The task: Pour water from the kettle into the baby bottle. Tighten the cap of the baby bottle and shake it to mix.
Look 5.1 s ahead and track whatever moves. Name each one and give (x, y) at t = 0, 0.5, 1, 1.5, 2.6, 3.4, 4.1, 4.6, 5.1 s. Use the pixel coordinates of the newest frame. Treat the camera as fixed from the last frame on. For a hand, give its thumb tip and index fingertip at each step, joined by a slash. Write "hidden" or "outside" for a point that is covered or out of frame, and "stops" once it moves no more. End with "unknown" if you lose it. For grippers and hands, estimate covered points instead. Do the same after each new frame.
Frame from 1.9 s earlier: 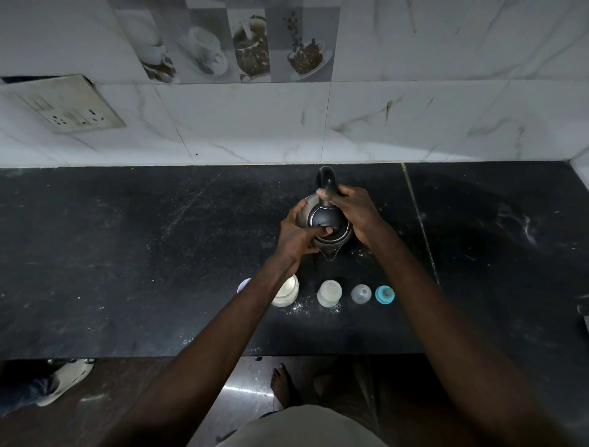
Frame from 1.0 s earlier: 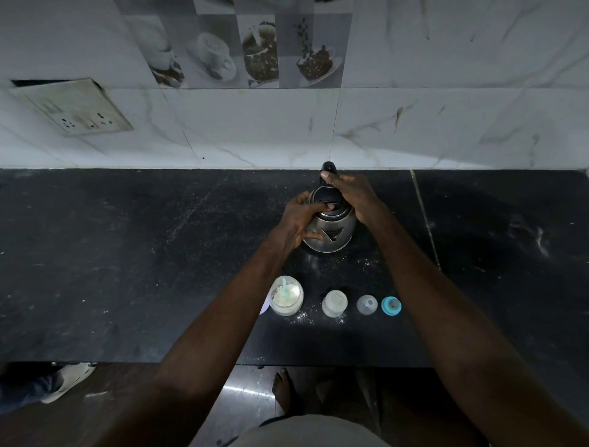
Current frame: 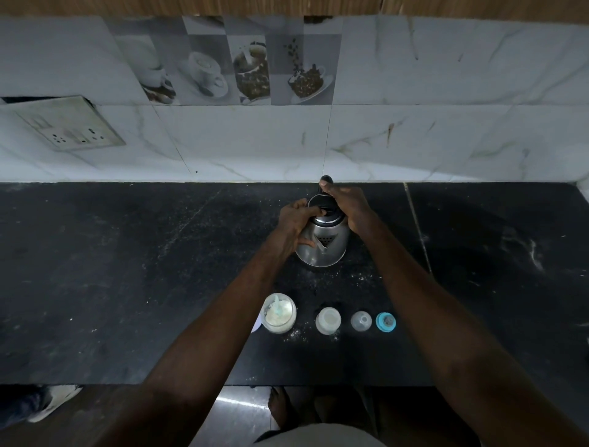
blue bottle ring with nipple: (386, 322) (386, 322) (386, 322) (386, 322) (383, 324) (340, 302) (329, 316) (325, 312) (331, 314)
left hand: (323, 213)/(319, 209) (318, 212)/(316, 206) (314, 211)/(306, 205) (317, 209)/(303, 207) (337, 341)/(322, 302) (338, 321)/(332, 313) (339, 328)/(329, 312) stops
right hand: (319, 184)/(322, 195) (316, 182)/(319, 196) (330, 190)/(317, 205) (337, 194)/(318, 204) (389, 335)/(383, 311) (350, 316)/(338, 294) (341, 321)/(322, 303) (325, 322)/(330, 302) (339, 324)/(326, 301)

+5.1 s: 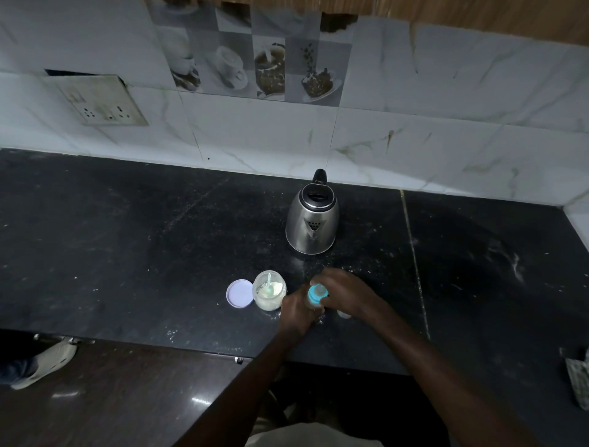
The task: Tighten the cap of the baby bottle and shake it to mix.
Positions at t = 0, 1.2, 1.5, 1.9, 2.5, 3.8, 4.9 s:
right hand: (324, 302)/(314, 281) (312, 303)/(322, 284) (307, 294)/(326, 282) (334, 273)/(333, 277) (327, 301)/(311, 285) (311, 302)/(317, 282) (319, 302)/(310, 279)

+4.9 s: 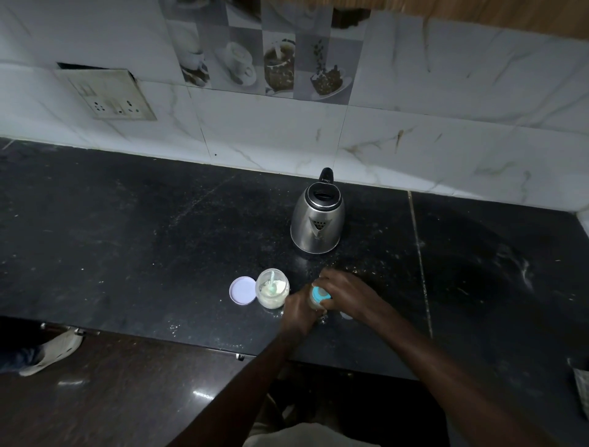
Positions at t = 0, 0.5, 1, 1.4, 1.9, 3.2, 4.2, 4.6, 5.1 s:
right hand: (322, 302)/(313, 279) (326, 300)/(316, 281) (325, 304)/(316, 286) (317, 301)/(319, 274) (316, 303)/(314, 277) (319, 299)/(326, 283) (310, 298)/(316, 272) (312, 303)/(332, 269) (343, 321)/(342, 290)

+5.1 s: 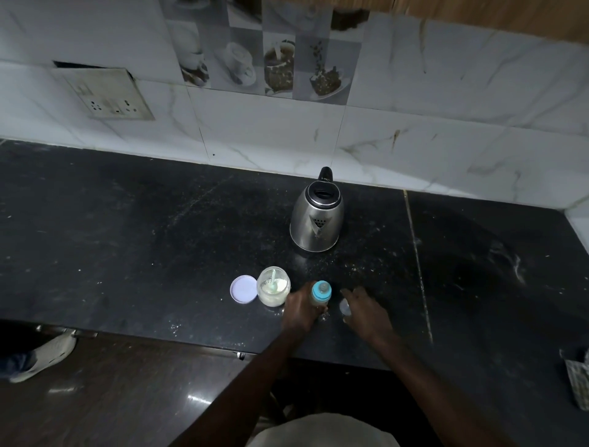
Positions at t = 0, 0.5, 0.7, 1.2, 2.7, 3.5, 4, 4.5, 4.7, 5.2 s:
clear baby bottle: (318, 300) (318, 300) (318, 301) (318, 301) hidden hidden (324, 297) (335, 281) (336, 276) (331, 268)
blue bottle ring with nipple: (321, 290) (322, 289) (321, 291) (322, 290) hidden hidden (328, 290) (342, 268) (346, 261) (342, 254)
clear plastic bottle cap: (346, 307) (349, 301) (345, 292) (332, 274) hidden hidden (332, 281) (354, 262) (354, 258) (352, 252)
right hand: (345, 318)/(343, 287) (345, 307)/(350, 283) (343, 300)/(349, 273) (335, 285)/(330, 266) unknown

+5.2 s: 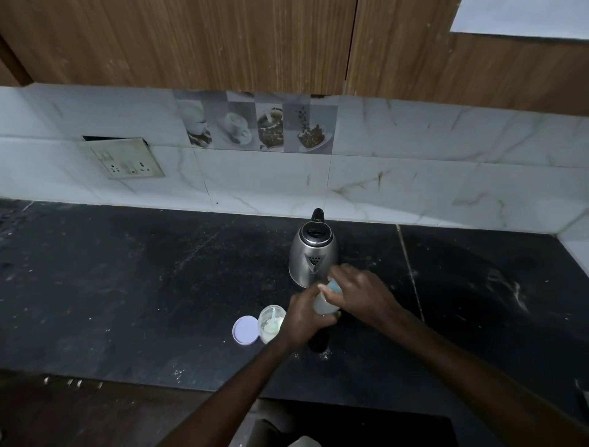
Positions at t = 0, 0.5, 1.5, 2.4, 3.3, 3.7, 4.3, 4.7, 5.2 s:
clear baby bottle: (324, 303) (320, 299) (323, 290) (325, 300) (293, 308) (327, 269) (302, 308) (306, 290) (298, 303)
blue bottle ring with nipple: (333, 288) (326, 288) (333, 282) (332, 276) (308, 286) (356, 256) (316, 287) (329, 270) (313, 281)
clear plastic bottle cap: (340, 286) (338, 281) (342, 272) (337, 263) (318, 270) (374, 248) (326, 272) (345, 258) (323, 267)
left hand: (337, 315)/(334, 293) (332, 310)/(329, 288) (335, 302)/(328, 275) (329, 313)/(335, 273) (284, 273)/(308, 273) (277, 269)/(306, 270) (284, 271)/(309, 274) (279, 271)/(308, 273) (281, 268)/(310, 268)
right hand: (321, 285)/(333, 278) (328, 293)/(327, 287) (329, 268)/(351, 279) (314, 300)/(343, 244) (287, 313)/(328, 256) (319, 276)/(374, 234) (299, 312)/(327, 256) (309, 292)/(347, 244) (297, 310)/(328, 252)

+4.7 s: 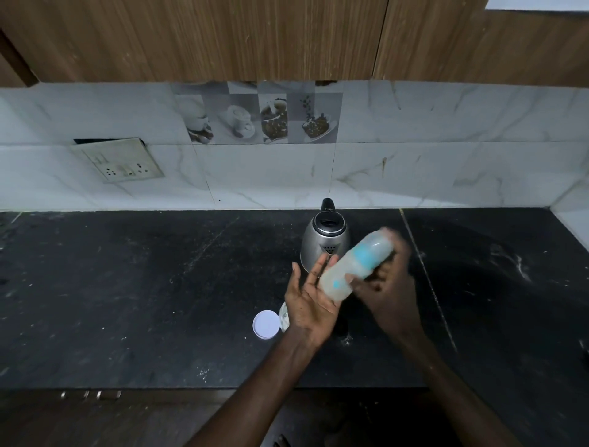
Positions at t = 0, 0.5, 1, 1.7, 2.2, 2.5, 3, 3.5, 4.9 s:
clear baby bottle: (342, 277) (333, 291) (383, 237) (330, 295) (329, 303) (325, 303) (356, 255) (312, 304) (348, 265)
blue bottle ring with nipple: (364, 256) (346, 269) (421, 226) (345, 273) (340, 282) (336, 283) (385, 239) (327, 283) (367, 244)
clear plastic bottle cap: (379, 243) (355, 254) (443, 220) (356, 258) (349, 266) (344, 268) (406, 229) (337, 268) (381, 229)
left hand: (304, 262)/(331, 262) (308, 259)/(334, 256) (303, 261)/(328, 258) (309, 263)/(333, 260) (305, 271)/(329, 268) (303, 269)/(327, 267) (299, 271)/(324, 268) (293, 271)/(317, 269) (298, 274)/(324, 270)
right hand: (345, 280)/(380, 229) (334, 298)/(357, 239) (377, 244)/(433, 210) (328, 298)/(357, 242) (324, 301)/(356, 249) (317, 307)/(349, 253) (357, 255)/(405, 217) (307, 300)/(336, 253) (351, 253)/(393, 209)

